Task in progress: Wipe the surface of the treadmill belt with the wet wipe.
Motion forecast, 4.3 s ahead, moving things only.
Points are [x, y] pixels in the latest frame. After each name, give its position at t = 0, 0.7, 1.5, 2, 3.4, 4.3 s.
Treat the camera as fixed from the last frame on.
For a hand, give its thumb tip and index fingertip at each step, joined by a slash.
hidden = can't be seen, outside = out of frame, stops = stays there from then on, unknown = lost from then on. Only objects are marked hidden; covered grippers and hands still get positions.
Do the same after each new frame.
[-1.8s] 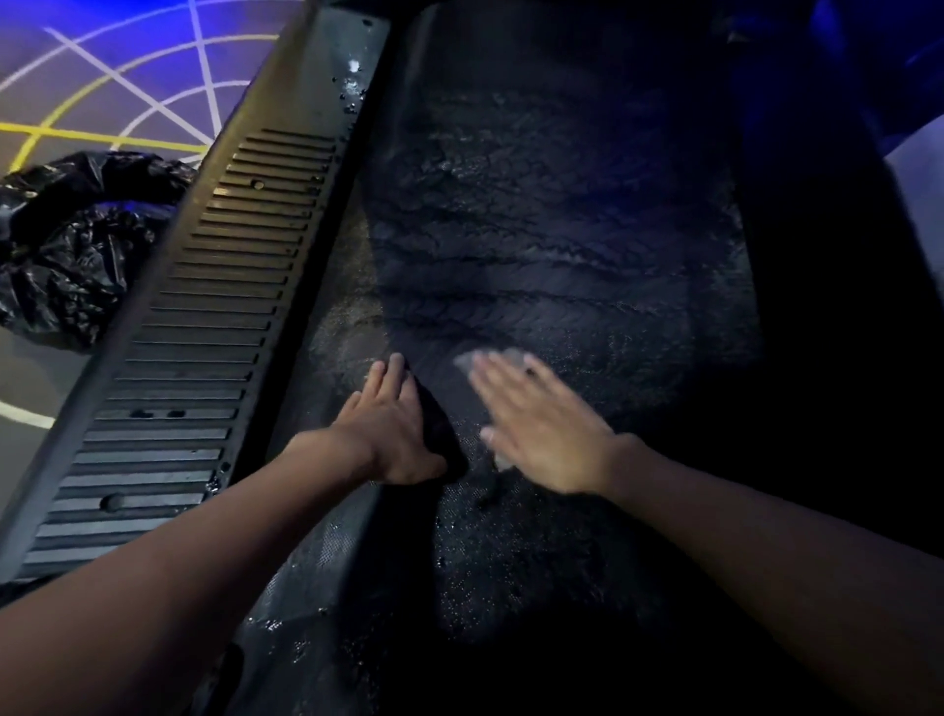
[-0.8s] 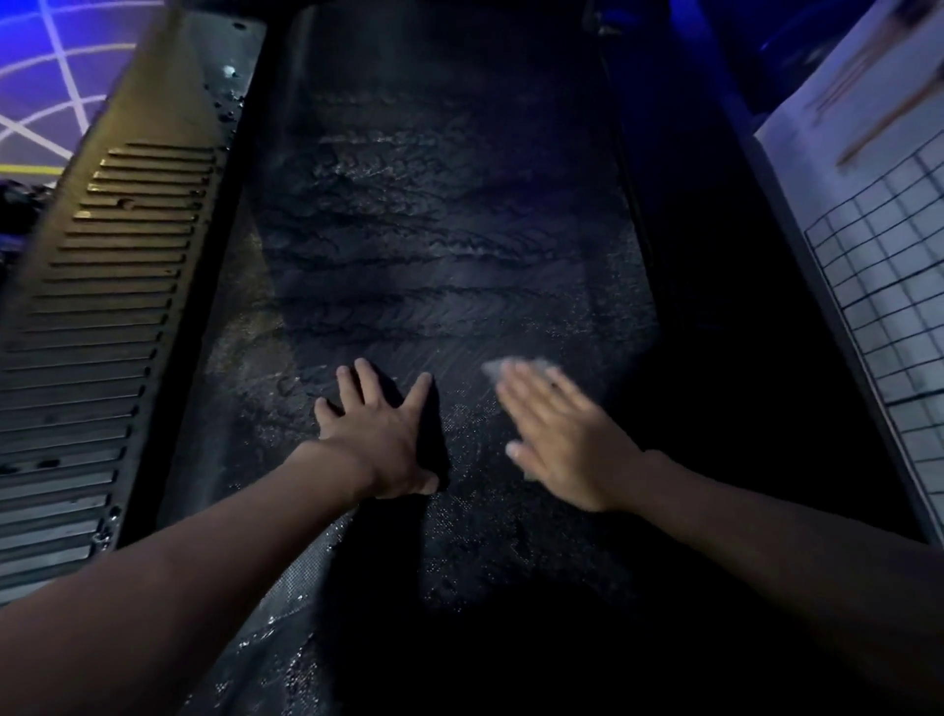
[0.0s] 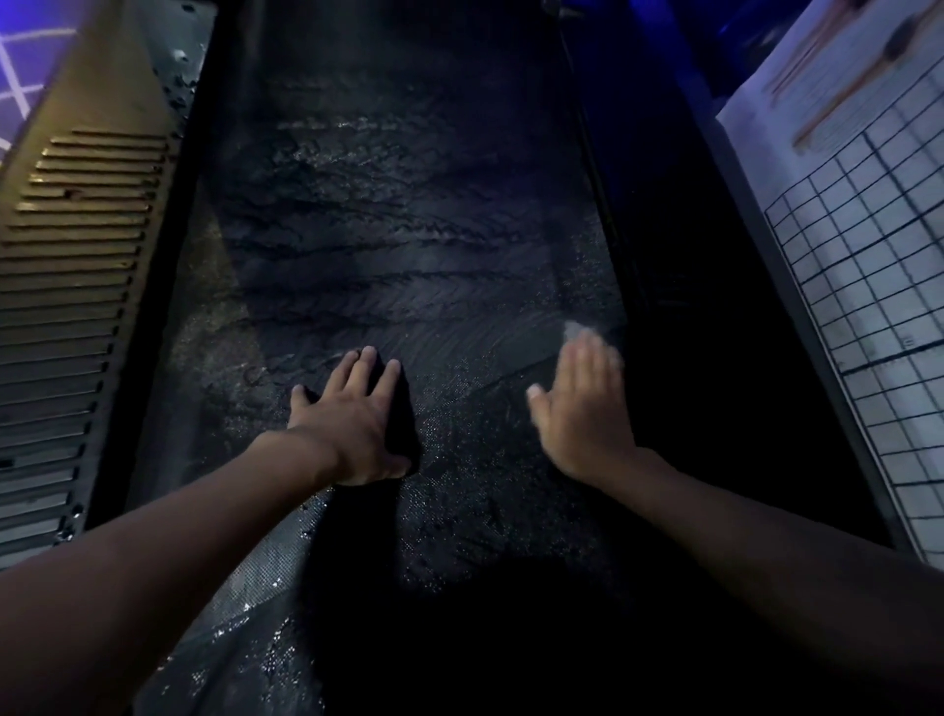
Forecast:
small grey-white wet wipe: [584, 348] [493, 357] [329, 418] [278, 410] [272, 424] [372, 438]
left hand: [412, 468]/[392, 353] [372, 487]/[340, 370] [317, 526]/[242, 417] [259, 543]/[183, 460] [246, 558]/[178, 437] [318, 545]/[300, 412]
right hand: [536, 385]/[572, 342] [472, 389]/[491, 333] [319, 477]/[312, 406] [252, 470]/[253, 397] [261, 488]/[248, 419] [370, 508]/[356, 437]

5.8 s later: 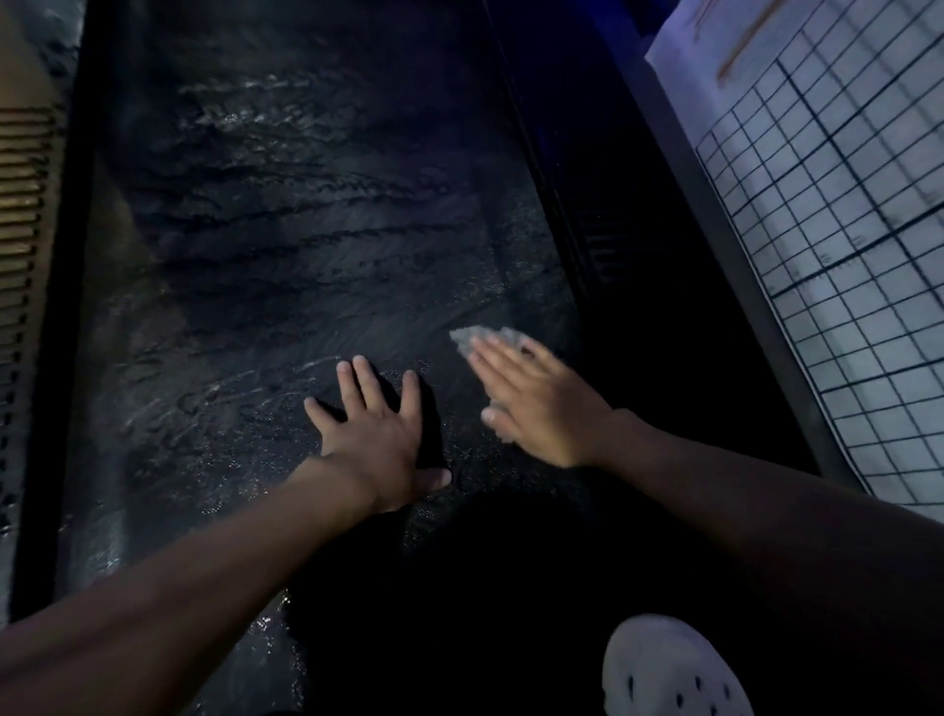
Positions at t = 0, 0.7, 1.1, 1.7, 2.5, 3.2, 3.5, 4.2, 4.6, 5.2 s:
small grey-white wet wipe: [491, 350] [567, 347] [469, 398] [431, 383] [349, 407] [343, 368] [321, 367] [179, 451] [177, 394] [121, 454]
left hand: [452, 472]/[405, 365] [451, 474]/[425, 391] [428, 528]/[410, 390] [377, 534]/[344, 394] [344, 521]/[245, 408] [273, 548]/[211, 428] [261, 550]/[165, 458] [226, 569]/[133, 510] [219, 639]/[111, 509] [208, 670]/[127, 597]
right hand: [487, 407]/[482, 347] [525, 390]/[550, 337] [467, 459]/[458, 390] [425, 440]/[420, 375] [361, 465]/[340, 399] [326, 419]/[329, 353] [298, 422]/[303, 354] [190, 511]/[159, 446] [146, 461]/[142, 392] [95, 526]/[66, 461]

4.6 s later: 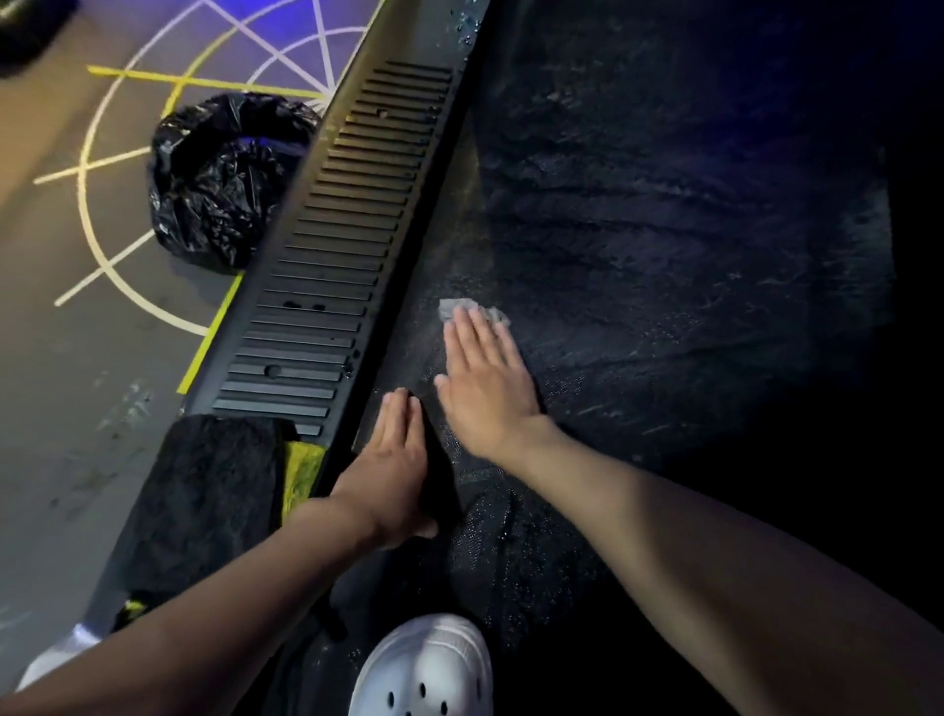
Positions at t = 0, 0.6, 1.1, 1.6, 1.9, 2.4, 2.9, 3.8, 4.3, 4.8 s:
small grey-white wet wipe: [472, 322] [420, 352] [425, 360] [423, 362] [426, 345] [420, 412] [418, 409] [444, 401] [466, 411] [462, 440]
left hand: [442, 528]/[408, 390] [432, 547]/[396, 460] [428, 545]/[395, 458] [428, 535]/[397, 443] [429, 529]/[404, 447] [464, 566]/[404, 438] [463, 569]/[409, 439] [491, 575]/[385, 467] [492, 575]/[383, 466] [490, 569]/[390, 461]
right hand: [440, 365]/[454, 311] [397, 398]/[393, 342] [409, 398]/[416, 335] [407, 396]/[415, 334] [421, 383]/[415, 326] [458, 402]/[471, 353] [424, 430]/[436, 383] [395, 432]/[401, 377] [423, 440]/[423, 384] [427, 479]/[424, 418]

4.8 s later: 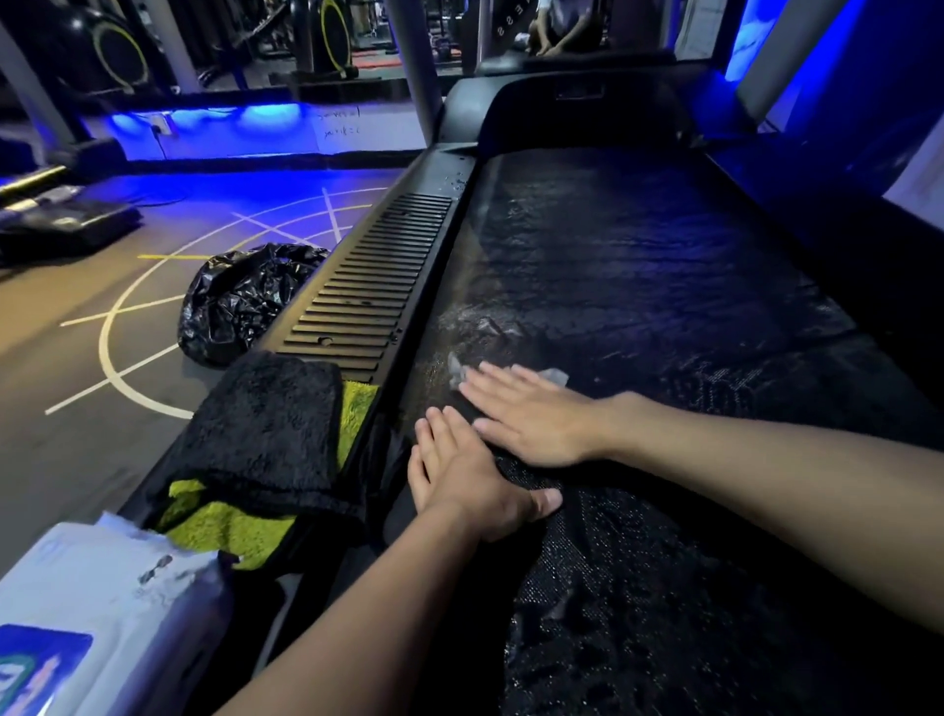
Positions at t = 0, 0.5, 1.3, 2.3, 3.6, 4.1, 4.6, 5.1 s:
small grey-white wet wipe: [504, 381] [547, 356] [598, 353] [662, 372] [757, 374] [842, 371] [882, 378] [861, 411]
left hand: [556, 491]/[439, 402] [550, 493]/[447, 407] [552, 494]/[528, 400] [622, 512]/[550, 399] [733, 506]/[668, 397] [723, 500]/[723, 412] [730, 506]/[725, 416] [737, 499]/[691, 413]
right hand: [476, 419]/[465, 376] [512, 397]/[508, 352] [572, 391]/[565, 351] [626, 414]/[614, 368] [753, 420]/[728, 369] [789, 405]/[777, 361] [818, 400]/[823, 361] [819, 451]/[802, 397]

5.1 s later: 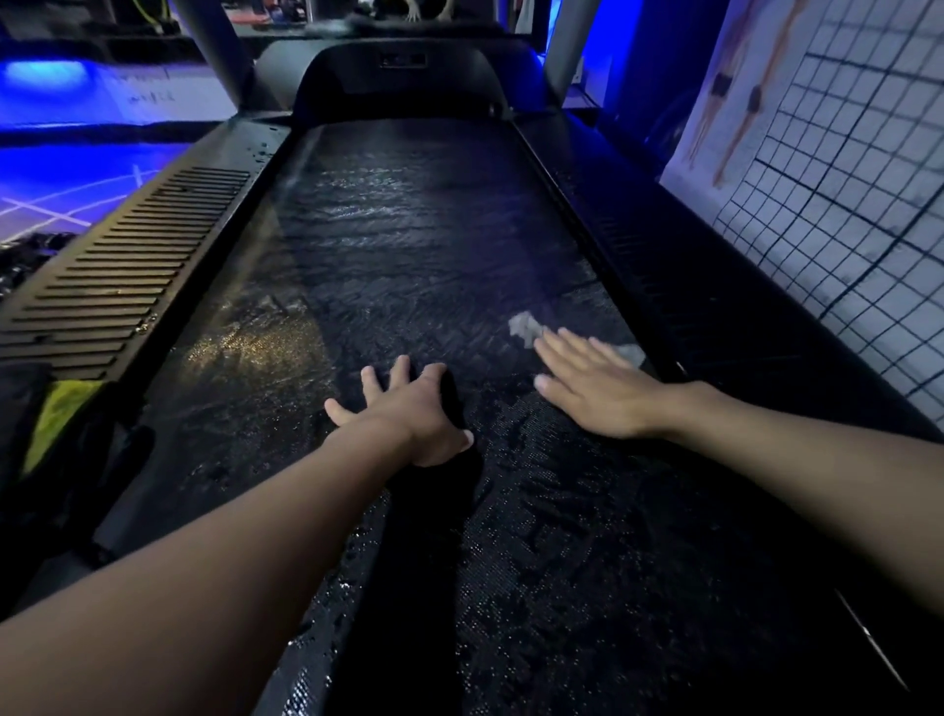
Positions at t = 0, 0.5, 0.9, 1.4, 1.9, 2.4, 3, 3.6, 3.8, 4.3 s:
small grey-white wet wipe: [569, 343] [567, 349] [545, 369] [511, 347] [439, 362] [381, 383] [332, 385] [305, 363] [271, 373] [201, 390]
left hand: [475, 434]/[447, 364] [475, 430]/[435, 365] [431, 477]/[379, 370] [373, 497]/[313, 383] [317, 509]/[300, 393] [326, 494]/[251, 388] [260, 526]/[217, 413] [258, 520]/[219, 449] [260, 515]/[192, 443] [272, 508]/[197, 444]
right hand: [536, 381]/[538, 337] [504, 373]/[510, 333] [470, 414]/[477, 362] [453, 386]/[462, 342] [403, 414]/[398, 363] [338, 453]/[326, 395] [293, 413]/[277, 369] [269, 414]/[279, 361] [252, 417]/[257, 365] [209, 429]/[172, 385]

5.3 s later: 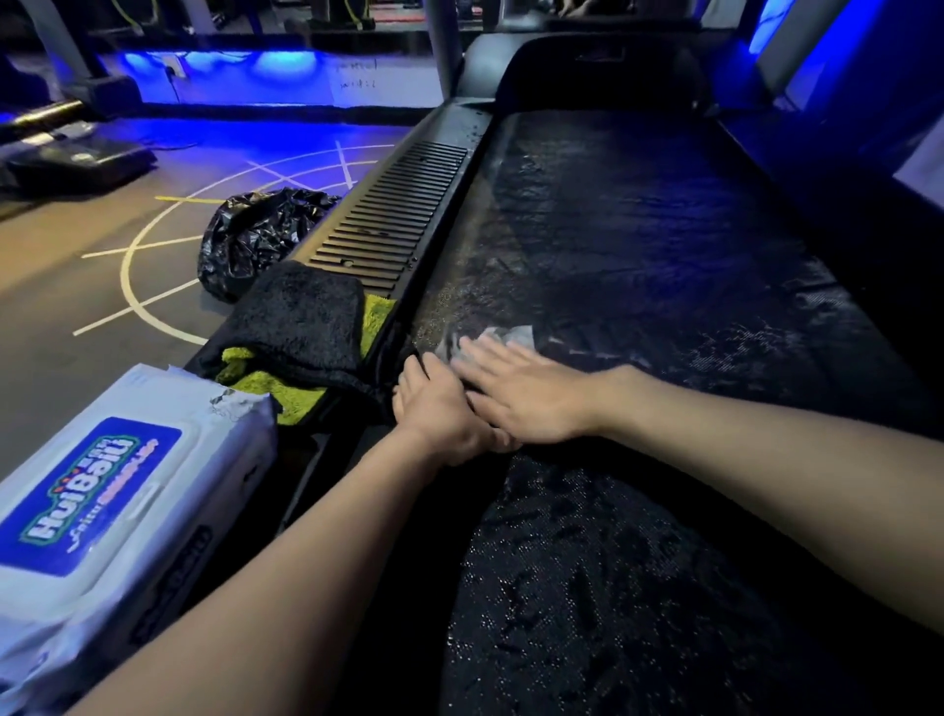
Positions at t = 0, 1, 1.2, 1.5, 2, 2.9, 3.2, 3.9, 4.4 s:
small grey-white wet wipe: [494, 347] [490, 366] [522, 345] [521, 358] [563, 359] [609, 372] [617, 378] [669, 419] [726, 403]
left hand: [522, 440]/[422, 347] [505, 434]/[432, 355] [520, 438]/[436, 363] [535, 463]/[448, 359] [537, 456]/[474, 368] [614, 500]/[542, 373] [608, 493]/[552, 379] [650, 500]/[631, 392] [730, 536]/[656, 397]
right hand: [468, 394]/[459, 350] [473, 394]/[470, 356] [498, 373]/[513, 330] [497, 394]/[511, 346] [569, 368]/[553, 343] [616, 376]/[609, 333] [623, 382]/[611, 341] [672, 428]/[649, 382] [740, 415]/[723, 373]

